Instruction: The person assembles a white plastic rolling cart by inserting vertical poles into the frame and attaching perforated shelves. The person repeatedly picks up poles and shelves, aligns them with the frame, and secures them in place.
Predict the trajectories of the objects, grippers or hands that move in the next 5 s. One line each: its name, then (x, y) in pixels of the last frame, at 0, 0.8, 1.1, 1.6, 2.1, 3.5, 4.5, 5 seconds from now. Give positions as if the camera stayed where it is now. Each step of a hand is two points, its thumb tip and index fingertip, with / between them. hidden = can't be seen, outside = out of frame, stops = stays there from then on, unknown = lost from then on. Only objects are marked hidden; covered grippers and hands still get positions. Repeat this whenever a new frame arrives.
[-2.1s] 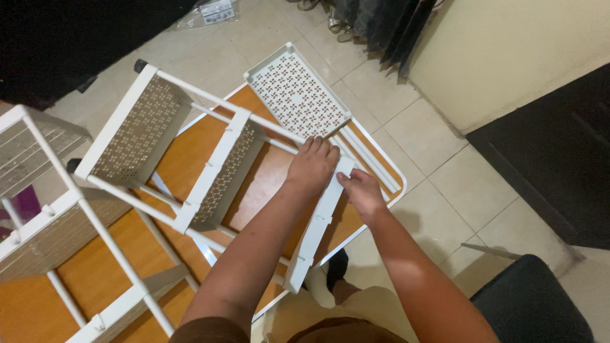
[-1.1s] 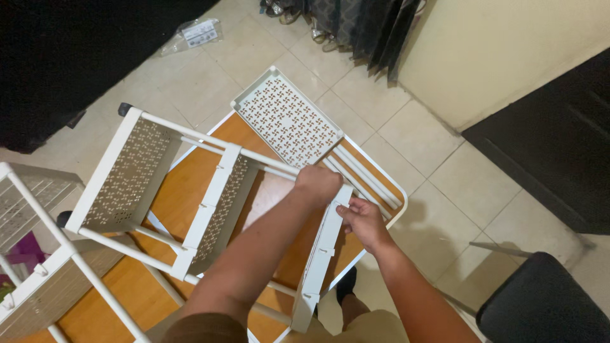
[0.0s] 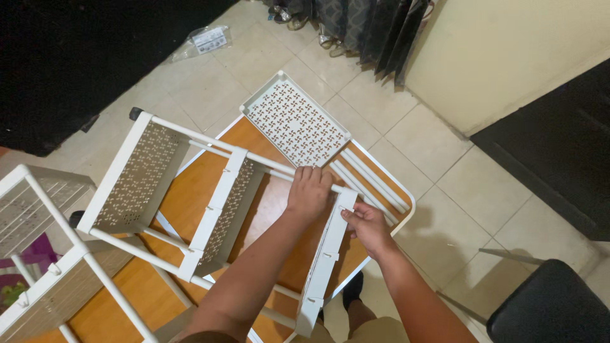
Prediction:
left hand: (325, 188)/(325, 181) (330, 198)/(328, 195) (330, 197)/(334, 186) (330, 202)/(322, 195) (331, 193)/(330, 195) (337, 191)/(336, 193) (335, 197)/(336, 194) (317, 208)/(312, 187)

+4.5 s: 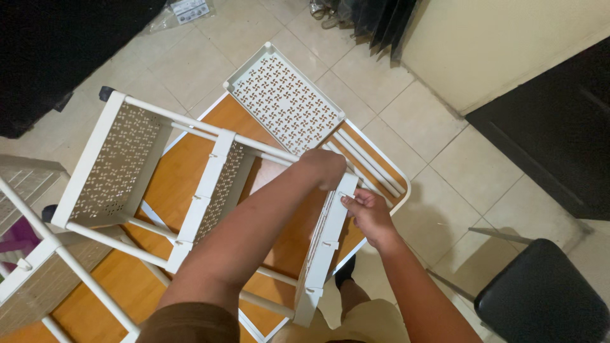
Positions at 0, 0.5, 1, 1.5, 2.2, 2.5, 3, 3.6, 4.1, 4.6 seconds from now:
white rolling cart frame: (208, 198) (207, 203) (207, 208) (195, 216) (194, 196) (209, 189) (213, 190) (172, 231) (179, 210) (179, 212)
white perforated shelf with hooks: (326, 248) (322, 248) (325, 249) (313, 259) (313, 260) (321, 256) (310, 277) (301, 286) (312, 274) (315, 271)
left hand: (329, 183)/(329, 180) (309, 197)/(304, 175) (237, 279)/(216, 273) (219, 298)/(216, 292) (259, 237)/(248, 232) (286, 217)/(260, 218) (245, 297)/(241, 279) (240, 331)/(243, 321) (256, 313)/(255, 312) (255, 321)/(259, 310)
right hand: (342, 199)/(339, 197) (342, 202)/(340, 201) (351, 200)/(362, 164) (327, 202)/(337, 179) (329, 222)/(323, 227) (334, 223)/(326, 228) (370, 242)/(357, 240) (307, 272)/(306, 266) (290, 294)/(288, 293) (292, 288)/(290, 288)

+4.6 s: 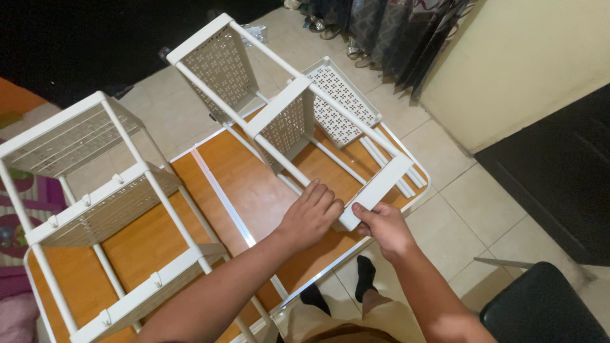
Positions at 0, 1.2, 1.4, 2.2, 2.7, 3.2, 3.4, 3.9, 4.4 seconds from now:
white rolling cart frame: (284, 124) (275, 129) (277, 126) (280, 123) (273, 133) (265, 157) (259, 153) (268, 159) (268, 158)
white perforated shelf with hooks: (376, 192) (372, 191) (371, 192) (373, 194) (368, 198) (361, 217) (349, 222) (345, 226) (353, 219)
left hand: (331, 215)/(336, 205) (338, 211)/(341, 204) (331, 214)/(333, 208) (257, 164)/(233, 148) (258, 145)/(246, 129) (284, 123)/(274, 101) (290, 123)/(283, 106) (303, 232)/(308, 223) (312, 263)/(311, 259)
right hand: (355, 205)/(351, 209) (353, 206)/(350, 211) (350, 206)/(347, 211) (360, 225)/(360, 209) (361, 219)/(362, 211) (389, 180)/(384, 177) (375, 187)/(376, 179) (374, 188)/(370, 185) (346, 211)/(355, 208)

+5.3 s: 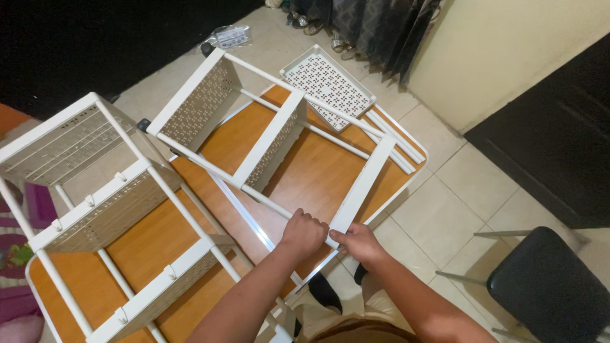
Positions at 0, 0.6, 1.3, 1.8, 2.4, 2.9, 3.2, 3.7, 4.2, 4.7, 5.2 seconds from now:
white perforated shelf with hooks: (362, 189) (362, 188) (361, 191) (362, 193) (358, 194) (361, 192) (360, 199) (357, 202) (360, 195) (360, 194) (358, 203)
left hand: (318, 234)/(316, 237) (320, 236)/(321, 230) (317, 245)/(319, 237) (319, 239)/(321, 235) (313, 245)/(314, 241) (315, 234)/(313, 234) (311, 241)/(308, 241) (326, 257)/(322, 228) (342, 243)/(329, 227) (347, 241)/(331, 213) (318, 234)/(291, 230)
right hand: (331, 232)/(329, 235) (331, 230)/(330, 235) (329, 235)/(329, 241) (330, 235)/(330, 238) (328, 237)/(327, 241) (329, 236)/(328, 239) (328, 245)/(327, 247) (327, 252)/(327, 253) (334, 259)/(332, 258) (392, 186)/(402, 169) (386, 168)/(380, 151)

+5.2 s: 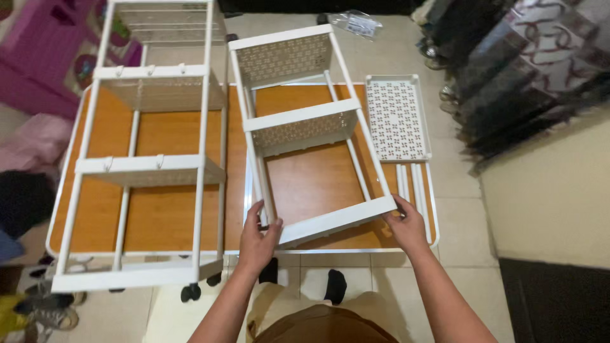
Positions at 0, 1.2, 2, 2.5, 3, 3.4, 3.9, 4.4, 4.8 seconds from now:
white rolling cart frame: (303, 126) (292, 134) (288, 137) stops
white perforated shelf with hooks: (334, 223) (306, 238) (292, 243) (290, 244) (288, 247) (292, 247) (315, 259) (375, 245) (383, 197)
left hand: (279, 221)/(262, 201) (251, 236)/(244, 239) (332, 250)/(334, 223) (335, 239)/(341, 230) (334, 244)/(339, 236) (334, 237)/(339, 231) (350, 240)/(357, 226) (349, 229)/(355, 209) (347, 184)/(349, 173)
right hand: (383, 214)/(390, 197) (358, 237)/(367, 218) (349, 205)/(347, 207) (348, 209)/(346, 214) (348, 207)/(347, 214) (366, 207)/(352, 212) (374, 260)/(375, 228) (439, 225)/(436, 217) (461, 209)/(465, 207)

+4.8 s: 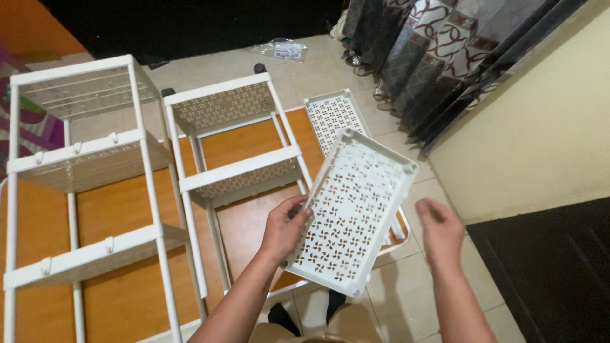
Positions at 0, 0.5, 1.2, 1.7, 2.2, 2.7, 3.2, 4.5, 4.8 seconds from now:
white perforated shelf with hooks: (349, 212) (354, 141) (346, 124) (347, 125) (348, 119) (341, 125) stops
left hand: (311, 211)/(310, 199) (325, 144)/(319, 140) (324, 131)/(319, 129) (324, 132)/(318, 130) (334, 129)/(317, 127) (269, 168)/(256, 159) (190, 227)/(187, 226) (191, 228)/(192, 238) (192, 222)/(204, 237)
right hand: (419, 206)/(423, 202) (398, 147)/(394, 144) (383, 125)/(378, 124) (382, 128)/(377, 122) (382, 127)/(384, 119) (319, 168)/(314, 170) (311, 190)/(309, 196) (261, 178)/(257, 163) (261, 177)/(258, 163)

